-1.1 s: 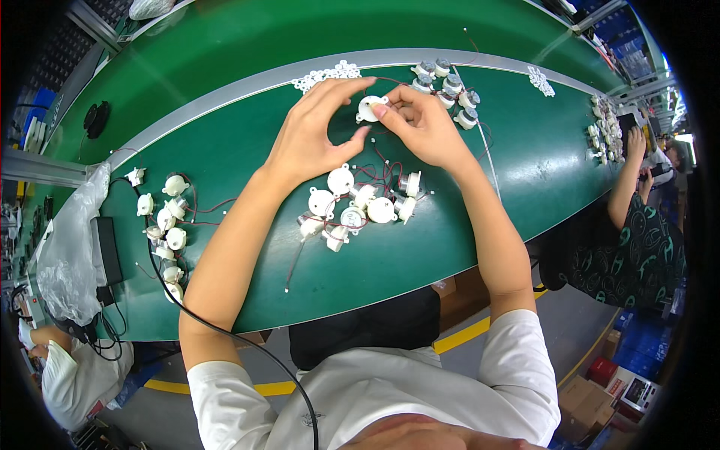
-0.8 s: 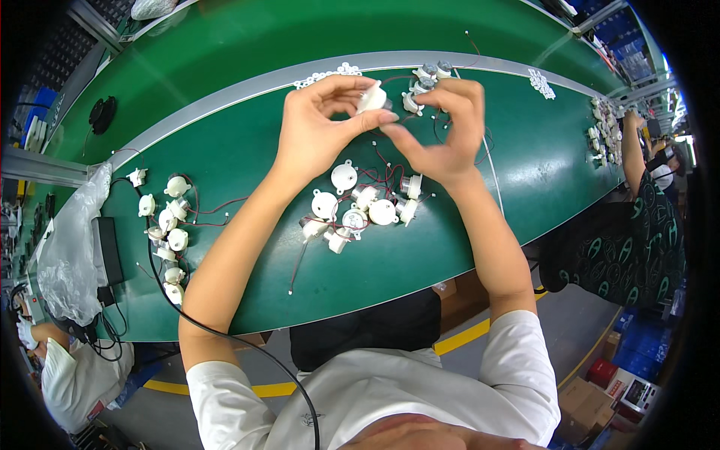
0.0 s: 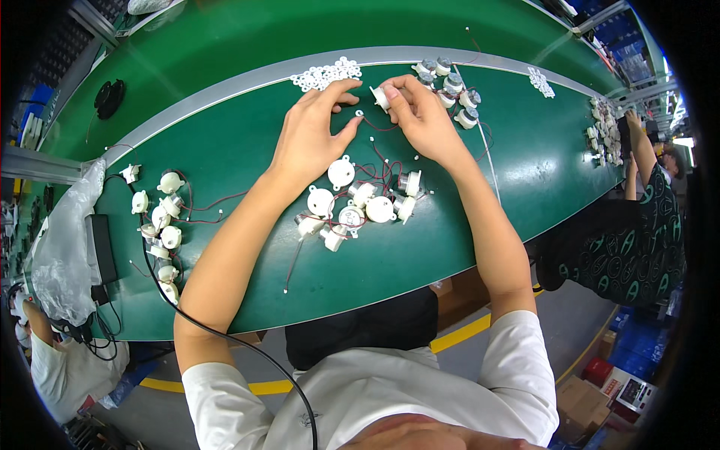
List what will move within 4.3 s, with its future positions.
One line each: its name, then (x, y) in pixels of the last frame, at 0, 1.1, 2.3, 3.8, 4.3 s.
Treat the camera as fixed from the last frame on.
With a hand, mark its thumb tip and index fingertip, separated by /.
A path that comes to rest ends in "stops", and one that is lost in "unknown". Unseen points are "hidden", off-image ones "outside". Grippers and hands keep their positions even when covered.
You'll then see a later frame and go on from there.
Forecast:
white round motor with red wires: (384, 98) (364, 98) (362, 96) hidden (432, 113)
left hand: (355, 120)/(356, 83) (352, 120)/(346, 70) (340, 113)/(360, 94) (324, 105)/(341, 65) (336, 113)/(352, 77)
right hand: (382, 92)/(387, 92) (360, 93)/(374, 91) (361, 104)/(364, 91) (372, 178)/(368, 136) (347, 197)/(334, 164)

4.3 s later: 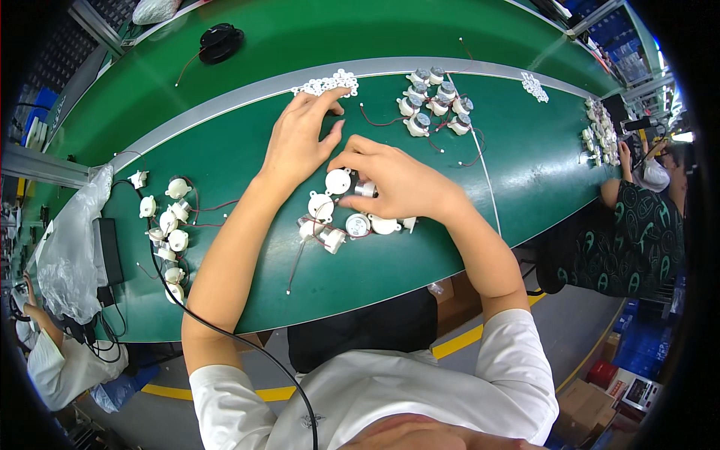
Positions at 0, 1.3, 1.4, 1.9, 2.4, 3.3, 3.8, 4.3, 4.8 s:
white round motor with red wires: (339, 181) (368, 119) (362, 119) (352, 120) (353, 118) hidden hidden hidden hidden
white round motor with red wires: (364, 190) (364, 190) (364, 190) (364, 190) (364, 190) (364, 190) (360, 182) (370, 135) (399, 108)
left hand: (334, 123)/(348, 88) (346, 130)/(350, 89) (345, 133)/(349, 90) (328, 136)/(356, 108) (327, 136)/(352, 116) (337, 132)/(349, 108) (329, 121)/(339, 91) (336, 126)/(347, 99) (350, 130)/(351, 94)
right hand: (346, 203)/(333, 172) (366, 115)/(367, 114) (362, 118)/(364, 113) (351, 118)/(357, 105) (355, 125)/(355, 112) (423, 85)/(439, 76) (367, 204)/(363, 177) (371, 161)/(366, 130) (376, 122)/(377, 82)

